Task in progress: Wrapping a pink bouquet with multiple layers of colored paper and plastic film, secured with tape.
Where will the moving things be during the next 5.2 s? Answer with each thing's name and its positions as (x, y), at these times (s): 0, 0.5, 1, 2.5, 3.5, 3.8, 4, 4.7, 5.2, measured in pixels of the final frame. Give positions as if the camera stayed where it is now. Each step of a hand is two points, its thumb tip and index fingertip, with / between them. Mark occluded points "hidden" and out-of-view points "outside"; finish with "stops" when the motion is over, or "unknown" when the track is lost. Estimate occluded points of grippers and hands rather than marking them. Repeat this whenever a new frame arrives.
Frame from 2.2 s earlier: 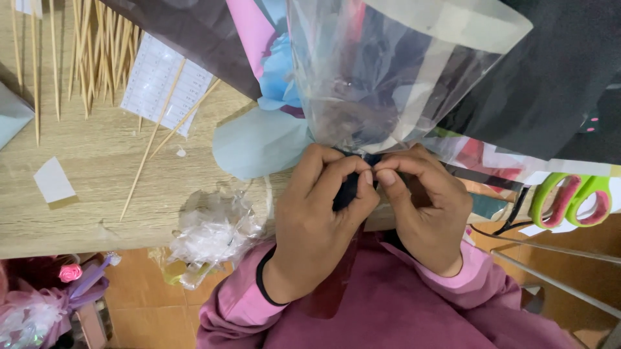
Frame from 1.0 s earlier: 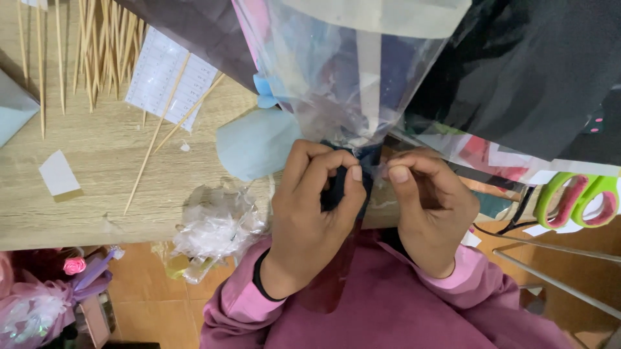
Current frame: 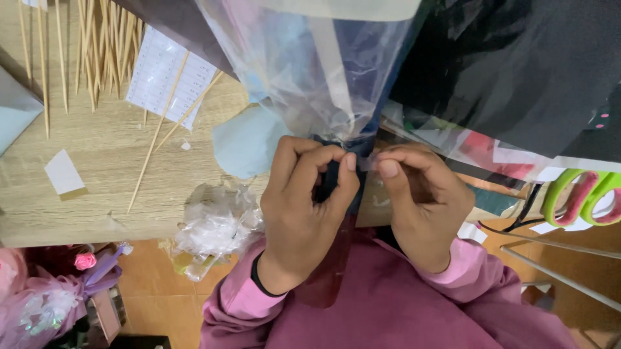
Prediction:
bouquet wrapped in colored paper and film: (357, 102) (348, 97) (335, 97) (345, 95) (339, 104) (339, 104) (341, 103) (339, 95) (321, 90)
strip of clear tape: (369, 164) (369, 160) (374, 158) (407, 158) (348, 169) (346, 168) (347, 167) (342, 156) (328, 154)
left hand: (351, 159)/(344, 156) (332, 157)/(327, 152) (321, 156)/(319, 153) (322, 151)/(346, 147) (330, 159)/(333, 153) (332, 160)/(335, 146) (333, 158)/(336, 142) (329, 147)/(319, 133) (311, 146)/(304, 145)
right hand: (386, 160)/(382, 161) (391, 157)/(386, 157) (404, 158)/(396, 155) (426, 163)/(422, 157) (355, 174)/(360, 171) (354, 175)/(358, 173) (353, 168)/(356, 169) (352, 158)/(356, 160) (358, 193)/(341, 161)

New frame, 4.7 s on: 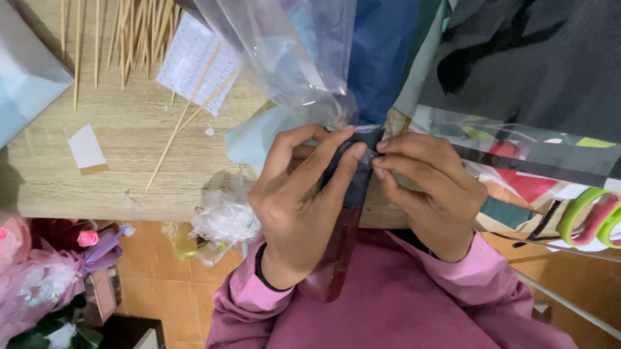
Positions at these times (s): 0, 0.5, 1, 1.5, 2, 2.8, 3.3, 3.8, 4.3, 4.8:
bouquet wrapped in colored paper and film: (373, 95) (355, 88) (363, 93) (334, 150) (365, 105) (376, 89) (367, 90) (366, 89) (371, 90) (365, 94)
strip of clear tape: (369, 156) (355, 153) (355, 159) (321, 230) (337, 167) (340, 150) (334, 153) stops
left hand: (358, 146)/(350, 131) (340, 143)/(334, 142) (362, 180)/(335, 134) (333, 254)/(291, 207) (339, 189)/(320, 141) (344, 175)/(328, 127) (340, 176)/(323, 129) (337, 171)/(323, 125) (340, 171)/(324, 127) (358, 182)/(346, 145)
right hand: (377, 159)/(381, 162) (377, 195)/(366, 161) (407, 182)/(416, 140) (375, 240)/(398, 209) (389, 191)/(386, 191) (373, 201)/(377, 190) (374, 200)/(376, 193) (368, 198)/(380, 189) (380, 194)/(377, 206) (402, 189)/(384, 209)

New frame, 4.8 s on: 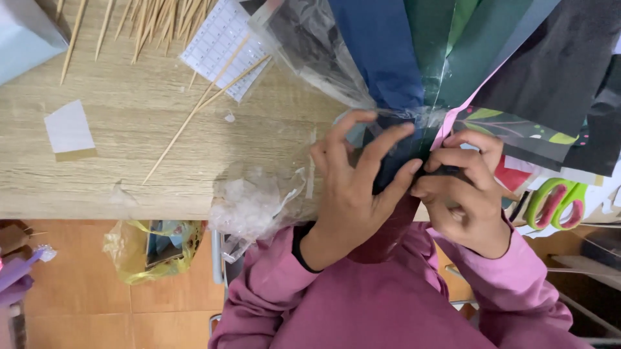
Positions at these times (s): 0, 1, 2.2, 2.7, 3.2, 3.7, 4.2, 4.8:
bouquet wrapped in colored paper and film: (415, 83) (423, 84) (414, 80) (406, 85) (402, 90) (410, 84) (411, 92) (426, 112)
strip of clear tape: (389, 132) (389, 134) (376, 123) (366, 133) (365, 142) (377, 137) (375, 145) (389, 171)
left hand: (414, 160)/(404, 126) (419, 163)/(425, 148) (395, 171)/(399, 178) (371, 184)/(391, 195) (382, 193)/(393, 203) (391, 189)/(383, 158) (396, 193)/(369, 151) (420, 203)/(386, 164)
right hand: (433, 173)/(417, 193) (422, 185)/(420, 188) (422, 177)/(417, 177) (415, 172)/(396, 170) (386, 209)/(394, 197) (419, 189)/(425, 182) (428, 158)/(461, 114) (409, 198)/(483, 151)

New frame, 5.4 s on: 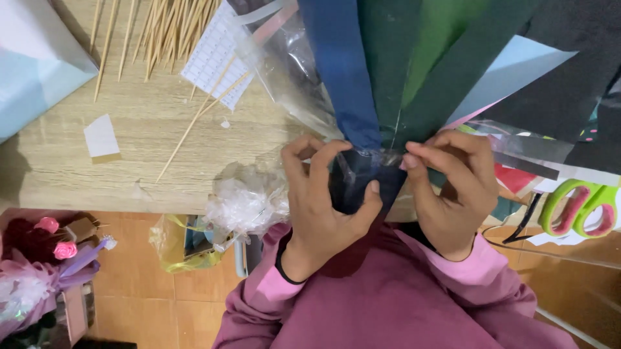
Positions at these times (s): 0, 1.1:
left hand: (372, 180)/(347, 147) (368, 151)/(374, 139)
right hand: (411, 148)/(416, 148) (402, 145)/(399, 134)

